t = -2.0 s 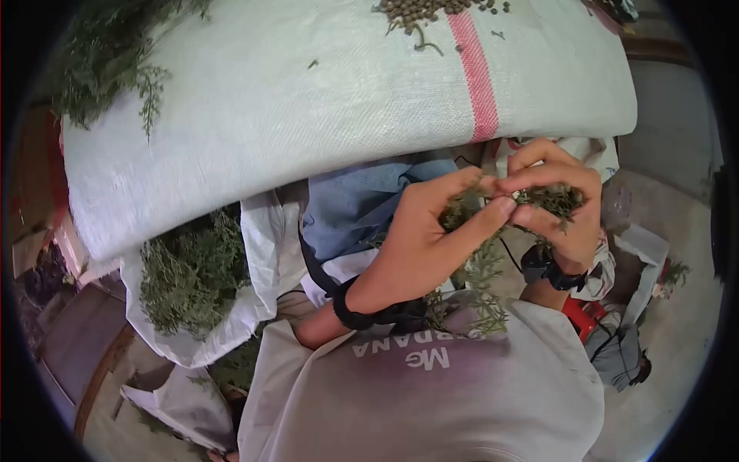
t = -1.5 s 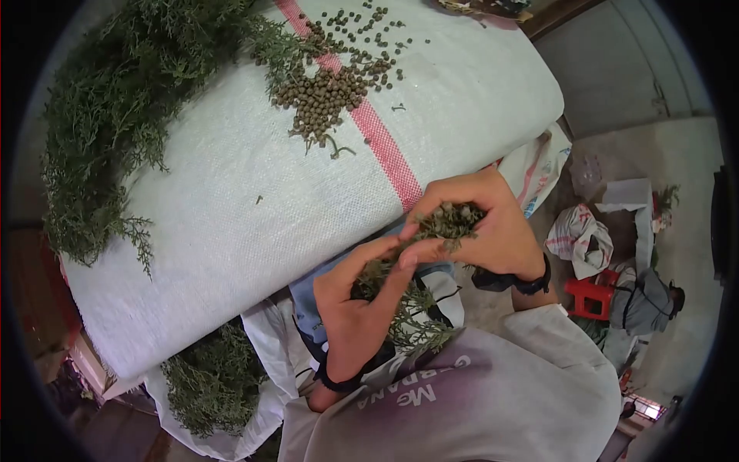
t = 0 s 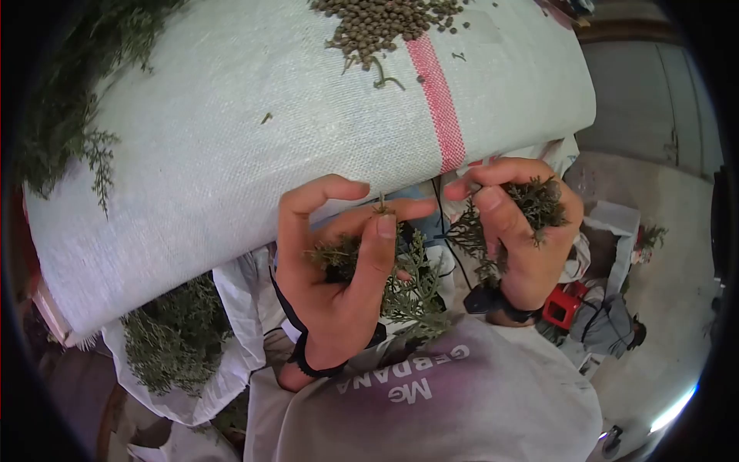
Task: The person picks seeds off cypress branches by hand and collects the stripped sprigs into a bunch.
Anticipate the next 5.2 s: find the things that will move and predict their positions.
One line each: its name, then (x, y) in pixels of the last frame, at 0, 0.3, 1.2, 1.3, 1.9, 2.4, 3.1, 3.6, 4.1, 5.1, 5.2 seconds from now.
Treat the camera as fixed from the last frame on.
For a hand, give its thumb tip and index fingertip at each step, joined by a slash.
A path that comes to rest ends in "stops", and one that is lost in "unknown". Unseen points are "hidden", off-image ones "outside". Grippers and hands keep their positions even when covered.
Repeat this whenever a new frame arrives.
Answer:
leafy green cypress branches: (398, 277) (390, 276) (386, 279) (388, 280) (397, 275) (410, 261) (418, 245) (399, 291) (367, 319) (385, 296) (392, 286)
bunch of cypress sprigs with round cones: (525, 210) (485, 206) (460, 223) (463, 223) (467, 216) (481, 211) (525, 179) (552, 194) (435, 262) (465, 247) (474, 233)
left hand: (379, 215)/(381, 205) (367, 230)/(358, 217) (377, 232)/(358, 223) (378, 233)/(359, 223) (384, 225)/(372, 219) (399, 209)/(391, 203) (413, 190)/(406, 180) (377, 216)/(378, 184) (313, 299)/(259, 170) (385, 261)/(364, 198) (393, 248)/(374, 189)
right hand: (484, 174)/(479, 158) (429, 204)/(423, 179) (398, 228)/(397, 205) (399, 229)/(397, 206) (409, 223)/(410, 202) (423, 213)/(426, 193) (469, 185)/(465, 146) (513, 207)/(510, 177) (398, 301)/(398, 275) (430, 263)/(431, 238) (436, 252)/(440, 230)

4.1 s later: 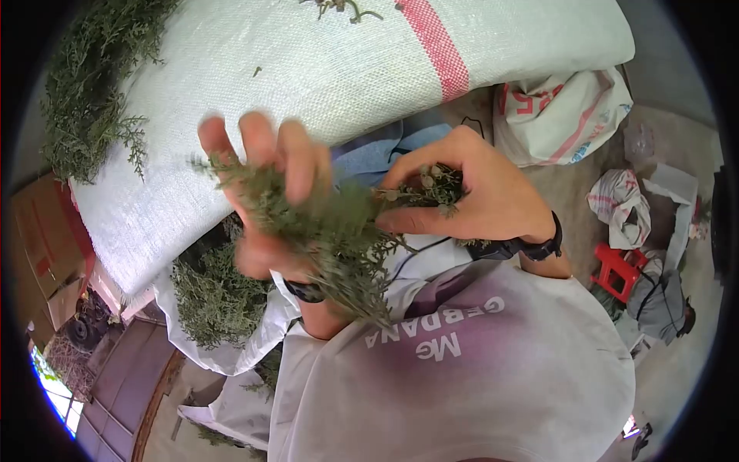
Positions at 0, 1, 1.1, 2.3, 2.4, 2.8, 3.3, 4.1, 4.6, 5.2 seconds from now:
leafy green cypress branches: (323, 231) (361, 216) (371, 206) (378, 178) (368, 183) (373, 172) (375, 185) (390, 178) (388, 178) (370, 176)
bunch of cypress sprigs with round cones: (436, 188) (463, 166) (474, 151) (503, 128) (497, 132) (585, 9) outside (463, 87) (453, 85) (457, 82)
left hand: (253, 201)/(219, 106) (361, 180)/(327, 116) (368, 165)/(341, 109) (336, 118)/(333, 99) (332, 117)/(331, 104) (324, 118)/(318, 109) (340, 112)/(344, 105) (377, 110)/(369, 102) (380, 110)/(371, 105) (380, 105)/(368, 97)
right hand: (396, 231)/(395, 202) (424, 185)/(419, 156) (434, 175)/(431, 148) (462, 147)/(468, 137) (459, 150)/(463, 140) (529, 4)/(530, 1) outside (402, 106)/(395, 81) (401, 102)/(393, 83) (397, 97)/(391, 77)

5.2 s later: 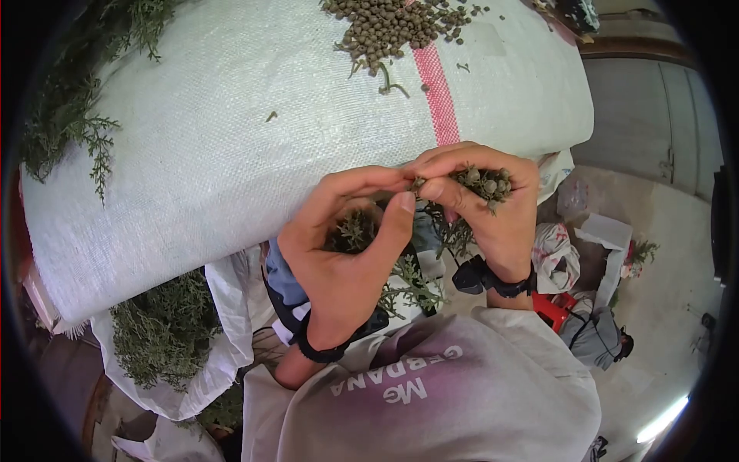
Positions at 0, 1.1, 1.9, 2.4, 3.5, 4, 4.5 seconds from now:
leafy green cypress branches: (387, 260) (374, 323) (369, 315) (356, 319) (367, 286) (365, 272) (357, 276)
bunch of cypress sprigs with round cones: (482, 191) (522, 223) (489, 276) (548, 237) (568, 174) (500, 54) (511, 56)
left hand: (404, 193)/(396, 183) (281, 286)/(316, 199) (356, 301)/(353, 244) (351, 289)/(368, 240) (333, 216)/(335, 197) (342, 212)/(335, 199) (331, 210)/(328, 206)
right hand: (423, 190)/(422, 169) (476, 225)/(483, 195) (438, 274)/(446, 260) (505, 218)/(518, 209) (524, 164)/(518, 148) (476, 46)/(487, 37) (477, 52)/(486, 45)

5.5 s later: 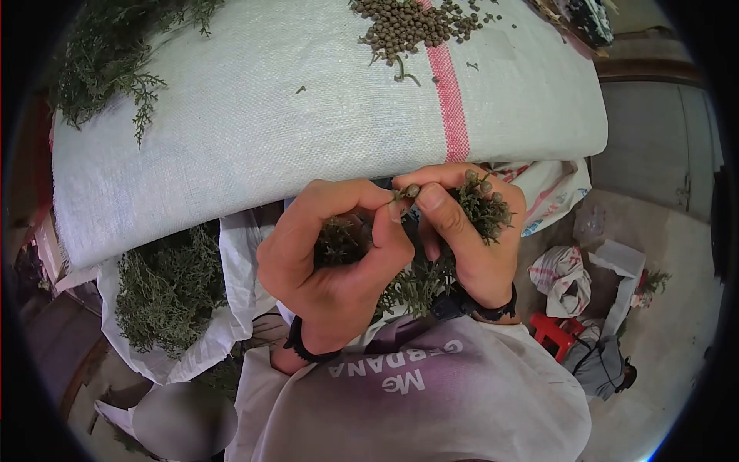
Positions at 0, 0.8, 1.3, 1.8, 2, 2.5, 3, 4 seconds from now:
leafy green cypress branches: (387, 271) (386, 264) (381, 258) (390, 245) (392, 244) (388, 243) (389, 243) (387, 237)
bunch of cypress sprigs with round cones: (482, 208) (478, 211) (470, 212) (481, 201) (480, 200) (474, 203) (469, 202) (459, 195)
left hand: (388, 206)/(374, 196) (389, 209)/(378, 195) (384, 197)/(376, 185) (399, 184)/(390, 174) (397, 184)/(386, 174) (397, 186)/(390, 176) (395, 182)/(390, 172) (391, 175)/(385, 165)
right hand: (424, 189)/(402, 183) (417, 196)/(407, 181) (411, 191)/(404, 176) (427, 179)/(422, 162) (426, 178)/(420, 163) (421, 184)/(411, 172) (416, 182)/(411, 169) (411, 174)/(402, 161)

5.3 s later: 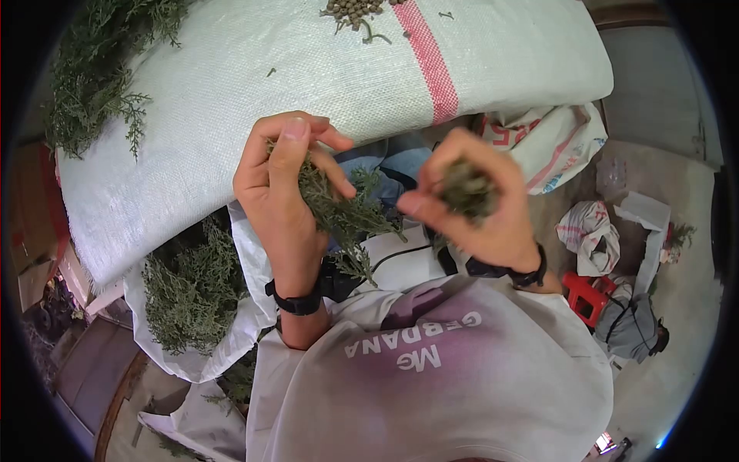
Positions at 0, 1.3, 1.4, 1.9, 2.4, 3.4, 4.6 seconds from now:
leafy green cypress branches: (337, 210) (378, 245) (376, 244) (363, 213) (363, 205) (366, 196) (377, 215)
bunch of cypress sprigs with round cones: (466, 193) (487, 164) (475, 171) (508, 155) (505, 10) (496, 2) (450, 148)
left hand: (294, 124)/(318, 122) (390, 170)/(366, 118) (384, 154)/(370, 116) (350, 129)/(361, 123) (356, 152)/(350, 139) (360, 134)/(358, 125) (369, 156)/(369, 152)
right hand: (418, 200)/(429, 175) (446, 163)/(439, 168) (440, 171)/(432, 175) (470, 132)/(454, 118) (473, 3)/outside outside (393, 145)/(383, 134)

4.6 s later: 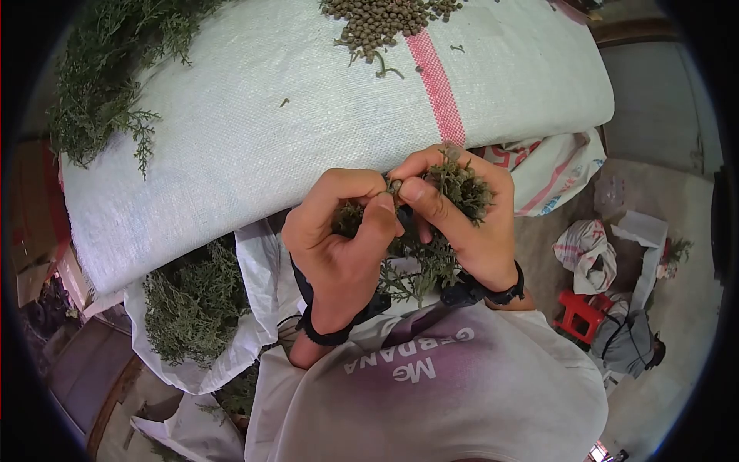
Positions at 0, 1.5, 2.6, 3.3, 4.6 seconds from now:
leafy green cypress branches: (387, 254) (393, 233) (408, 269) (379, 292) (388, 287)
bunch of cypress sprigs with round cones: (458, 194) (495, 181) (481, 185) (466, 221) (503, 199)
left hand: (381, 197)/(382, 194) (385, 176)/(382, 164) (434, 205)/(428, 197) (329, 209)/(333, 190) (383, 257)/(382, 179)
right hand: (405, 189)/(395, 177) (467, 173)/(436, 132) (462, 188)/(452, 144) (439, 225)/(429, 191) (466, 207)/(470, 172)

